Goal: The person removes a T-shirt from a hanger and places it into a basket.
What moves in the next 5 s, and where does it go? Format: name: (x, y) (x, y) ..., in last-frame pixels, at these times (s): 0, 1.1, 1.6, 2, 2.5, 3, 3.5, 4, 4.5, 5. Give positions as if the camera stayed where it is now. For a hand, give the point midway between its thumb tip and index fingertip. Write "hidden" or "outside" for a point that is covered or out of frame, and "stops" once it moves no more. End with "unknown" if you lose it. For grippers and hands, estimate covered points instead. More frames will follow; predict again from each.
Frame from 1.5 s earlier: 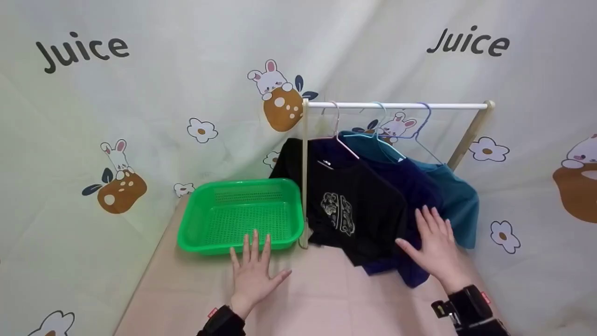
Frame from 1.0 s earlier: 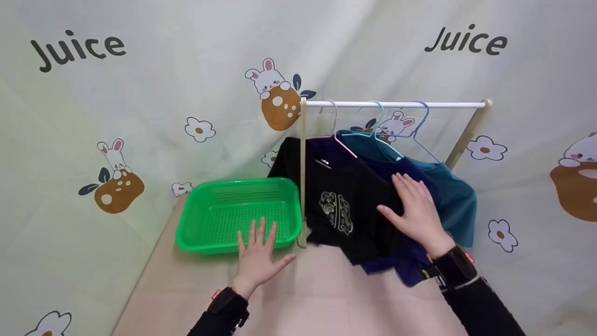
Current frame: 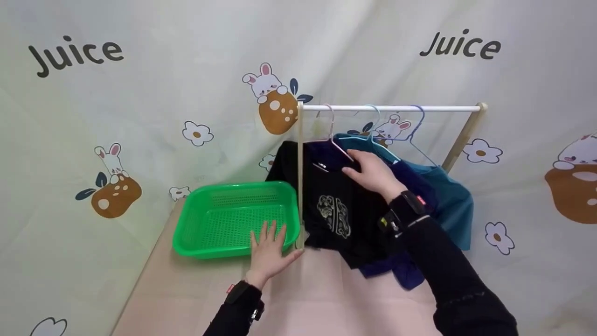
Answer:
black T-shirt: (340, 205) (357, 211) (363, 234) (366, 237) (367, 244) (357, 241) (346, 231) (347, 241) (340, 255) (339, 257)
pink hanger: (335, 145) (367, 155) (370, 193) (370, 205) (368, 209) (377, 199) (380, 190) (372, 190) (358, 190) (361, 181)
left hand: (290, 238) (303, 221) (304, 220) (304, 214) (305, 213) (291, 210) (270, 199) (288, 208) (303, 232) (298, 244)
right hand: (342, 161) (376, 165) (378, 202) (381, 213) (379, 214) (386, 204) (390, 199) (383, 201) (369, 198) (373, 189)

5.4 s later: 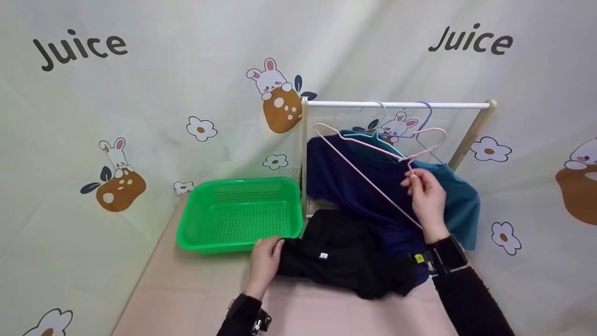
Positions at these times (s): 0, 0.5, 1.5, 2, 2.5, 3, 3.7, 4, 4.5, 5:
black T-shirt: (341, 257) (338, 257) (336, 261) (336, 261) (336, 261) (335, 262) (335, 254) (312, 239) (280, 201) (254, 200)
pink hanger: (390, 171) (383, 156) (357, 149) (345, 156) stops
left hand: (280, 242) (269, 245) (301, 264) (311, 265) (316, 269) (313, 270) (302, 235) (287, 211) (246, 174) (231, 170)
right hand: (405, 176) (392, 154) (359, 140) (344, 148) (342, 158) (344, 172) (352, 189) (368, 184) (391, 179) (401, 175)

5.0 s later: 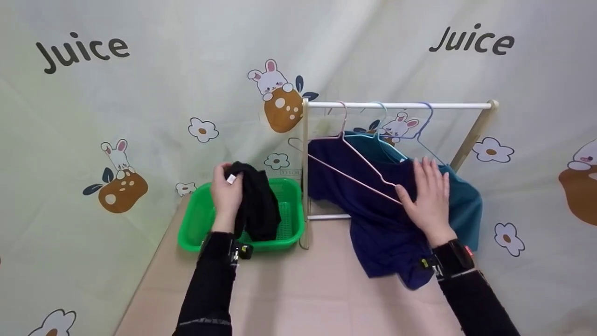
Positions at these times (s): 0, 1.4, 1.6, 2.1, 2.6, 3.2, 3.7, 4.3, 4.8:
black T-shirt: (256, 201) (249, 221) stops
navy T-shirt: (382, 213) (382, 213) (382, 213) (383, 214) (384, 212) (386, 214) (385, 221) (387, 232) (383, 236)
light blue hanger: (380, 140) (380, 140) (380, 140) (379, 141) (384, 139) (401, 146) (403, 178) (405, 205) (392, 222)
left hand: (232, 171) (263, 222) (268, 224) (287, 236) (295, 243) (294, 245) (293, 245) (296, 246) (299, 247)
right hand: (402, 176) (389, 160) (389, 159) (386, 157) (393, 151) (412, 155) (413, 185) (416, 215) (405, 229)

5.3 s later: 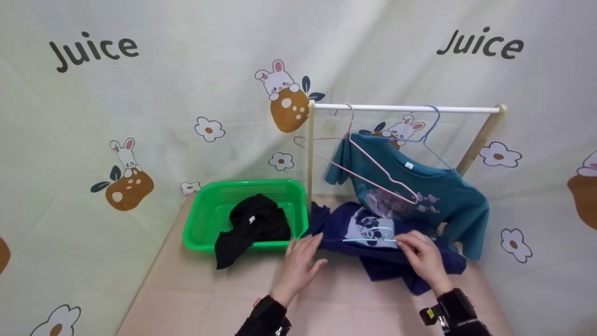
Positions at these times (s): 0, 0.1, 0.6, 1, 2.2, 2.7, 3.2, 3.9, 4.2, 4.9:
navy T-shirt: (382, 243) (382, 243) (374, 248) (372, 248) (364, 250) (360, 257) stops
light blue hanger: (382, 240) (381, 242) (378, 244) (381, 238) (366, 234) (357, 242) (355, 243) (337, 236) (329, 235) (335, 236)
left hand: (320, 249) (321, 251) (318, 254) (303, 247) (299, 251) (291, 232) (295, 249) (271, 243) (263, 245) (269, 244)
right hand: (393, 243) (391, 245) (388, 246) (395, 240) (385, 237) (377, 239) (374, 238) (383, 238) (390, 240) (384, 238)

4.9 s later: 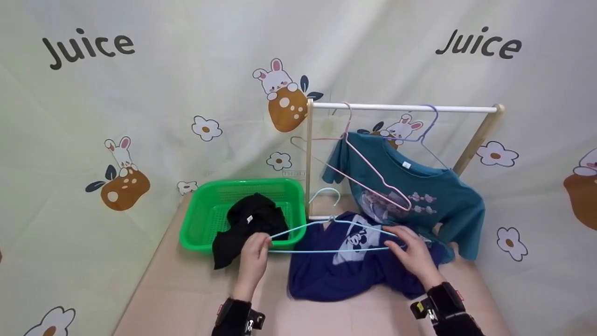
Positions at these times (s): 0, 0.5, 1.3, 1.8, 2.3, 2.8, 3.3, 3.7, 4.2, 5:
navy T-shirt: (360, 260) (360, 260) (360, 260) (360, 260) (360, 260) (360, 260) (365, 258) (367, 256) (370, 253) (295, 215)
light blue hanger: (333, 235) (343, 233) (405, 178) (431, 167) (412, 160) (404, 160) stops
left hand: (267, 244) (275, 238) (296, 248) (311, 258) (323, 272) (322, 277) (317, 279) (313, 282) (302, 242) (268, 156)
right hand: (382, 238) (396, 236) (451, 209) (468, 209) (456, 196) (443, 187) (440, 192) (451, 203) (455, 217) (454, 222)

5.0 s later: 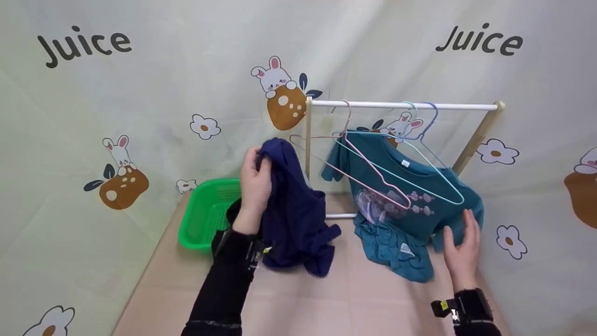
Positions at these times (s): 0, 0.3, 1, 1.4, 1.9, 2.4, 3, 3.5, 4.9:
black T-shirt: (227, 229) (227, 229) (227, 229) (223, 239) (221, 244) (217, 238) stops
navy T-shirt: (294, 215) (283, 200) (261, 194) (266, 210) (261, 212) stops
left hand: (266, 155) (249, 128) (236, 141) (251, 187) (259, 232) (259, 232) (260, 233) (265, 234) (298, 241)
right hand: (453, 220) (451, 221) (449, 226) (446, 227) (445, 227) (444, 223) (444, 201) (442, 178) (429, 149)

